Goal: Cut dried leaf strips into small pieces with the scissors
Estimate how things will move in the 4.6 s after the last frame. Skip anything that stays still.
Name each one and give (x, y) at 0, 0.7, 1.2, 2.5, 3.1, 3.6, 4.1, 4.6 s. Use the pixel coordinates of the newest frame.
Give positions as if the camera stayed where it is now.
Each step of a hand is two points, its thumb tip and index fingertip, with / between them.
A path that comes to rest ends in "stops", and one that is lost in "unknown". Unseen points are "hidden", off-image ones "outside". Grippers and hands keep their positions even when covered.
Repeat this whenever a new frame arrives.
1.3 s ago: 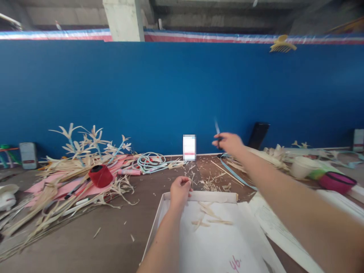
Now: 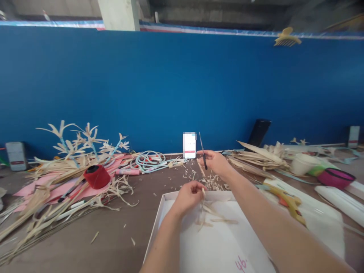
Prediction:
black-handled scissors: (204, 155) (210, 174) (207, 178) (208, 182) (204, 189) stops
small dried leaf strip: (203, 193) (202, 182) (200, 181) (195, 179) (192, 177) stops
left hand: (202, 192)/(206, 189) (206, 185)/(203, 188) (203, 185)/(201, 190) (197, 178)/(195, 180) (191, 176)/(190, 177) stops
right hand: (199, 160)/(197, 152) (205, 176)/(204, 167) (202, 180)/(201, 169) (201, 181)/(198, 173) (199, 194)/(195, 186) (199, 192)/(194, 184) (199, 193)/(195, 186) (199, 190)/(195, 184)

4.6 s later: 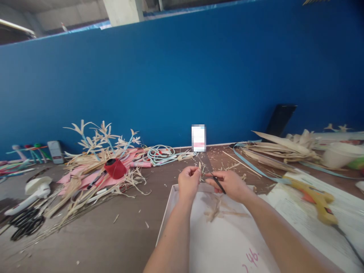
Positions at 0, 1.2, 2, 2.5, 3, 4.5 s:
black-handled scissors: (215, 179) (219, 166) (211, 181) (214, 177) (214, 174) (225, 165)
small dried leaf strip: (200, 168) (209, 173) (199, 167) (198, 167) (202, 171) (214, 173)
left hand: (200, 168)/(200, 170) (210, 173)/(209, 176) (200, 166)/(199, 166) (200, 166)/(199, 166) (202, 169)/(200, 167) (212, 178)/(210, 178)
right hand: (208, 182)/(204, 176) (212, 171)/(211, 163) (204, 183)/(201, 180) (206, 177)/(205, 174) (208, 177)/(204, 168) (215, 169)/(216, 160)

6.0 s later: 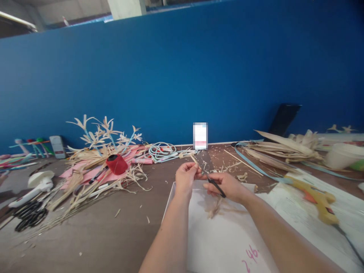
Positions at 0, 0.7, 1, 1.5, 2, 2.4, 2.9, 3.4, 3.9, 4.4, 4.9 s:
black-handled scissors: (212, 181) (212, 182) (211, 182) (211, 181) (211, 181) (210, 181) (211, 178) (213, 176) (223, 166) (218, 169) (219, 168)
small dried leaf strip: (196, 162) (196, 162) (196, 162) (196, 162) (196, 162) (196, 162) (201, 165) (202, 165) (212, 172) (209, 170) (210, 174)
left hand: (199, 164)/(196, 164) (199, 164)/(197, 164) (199, 164)/(197, 165) (199, 164)/(198, 165) (199, 164)/(197, 165) (199, 165)/(198, 166) (205, 169)/(203, 170) (205, 168)/(203, 169) (214, 178)/(212, 178) (211, 170)/(209, 170) (209, 169)/(210, 169)
right hand: (205, 187)/(200, 180) (205, 187)/(200, 181) (204, 186)/(199, 180) (204, 185)/(199, 181) (204, 185)/(200, 181) (203, 185)/(199, 179) (205, 183)/(205, 184) (207, 177)/(206, 175) (214, 170)/(213, 160) (210, 174)/(210, 163) (211, 171)/(209, 162)

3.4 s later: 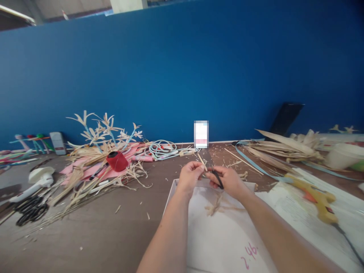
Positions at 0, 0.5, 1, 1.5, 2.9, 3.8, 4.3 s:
black-handled scissors: (214, 174) (223, 164) (219, 167) (220, 166) (215, 179) (219, 168) (220, 167)
small dried leaf strip: (202, 163) (213, 170) (210, 168) (210, 172) (202, 170) (206, 169) (209, 168)
left hand: (206, 166)/(204, 167) (214, 176)/(213, 176) (211, 168)/(210, 168) (210, 167)/(211, 167) (202, 163)/(201, 165) (205, 164)/(203, 165) (207, 164)/(207, 167)
right hand: (207, 175)/(206, 173) (214, 168)/(214, 158) (210, 172)/(210, 162) (212, 169)/(210, 160) (207, 180)/(202, 177) (212, 170)/(208, 165) (215, 168)/(212, 164)

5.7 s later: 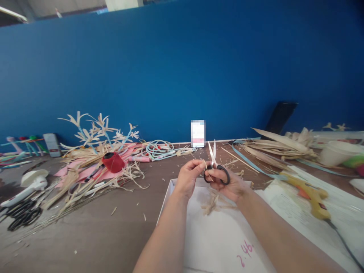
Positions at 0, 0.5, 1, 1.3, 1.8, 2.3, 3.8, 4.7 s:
black-handled scissors: (214, 167) (211, 169) (210, 177) (210, 177) (210, 178) (210, 177) (215, 167) (217, 166)
small dried leaf strip: (205, 165) (201, 165) (198, 166) (198, 167) (197, 166) (197, 166) (202, 166) (202, 165)
left hand: (204, 164)/(205, 164) (201, 163)/(201, 163) (198, 162)/(197, 164) (198, 162)/(197, 165) (197, 163)/(197, 165) (197, 163)/(197, 164) (202, 164)/(200, 163) (200, 163)/(197, 161)
right hand: (209, 171)/(207, 169) (202, 173)/(203, 166) (202, 181)/(199, 176) (202, 182)/(199, 177) (202, 181)/(198, 177) (201, 179)/(198, 177) (207, 170)/(205, 163) (209, 168)/(207, 162)

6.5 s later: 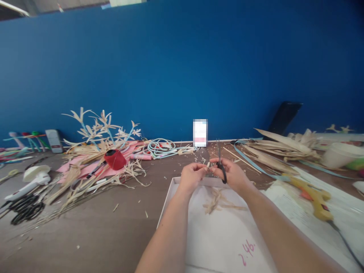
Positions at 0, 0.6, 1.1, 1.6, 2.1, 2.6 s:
black-handled scissors: (220, 165) (208, 177) (207, 177) (206, 177) (206, 176) (209, 175)
small dried leaf strip: (208, 165) (199, 164) stops
left hand: (208, 168)/(207, 168) (199, 161)/(198, 162) stops
right hand: (212, 169)/(211, 162) (201, 181)/(198, 177) (201, 182)/(198, 178) (200, 180)/(197, 178) (200, 179)/(199, 181) (202, 177)/(200, 176)

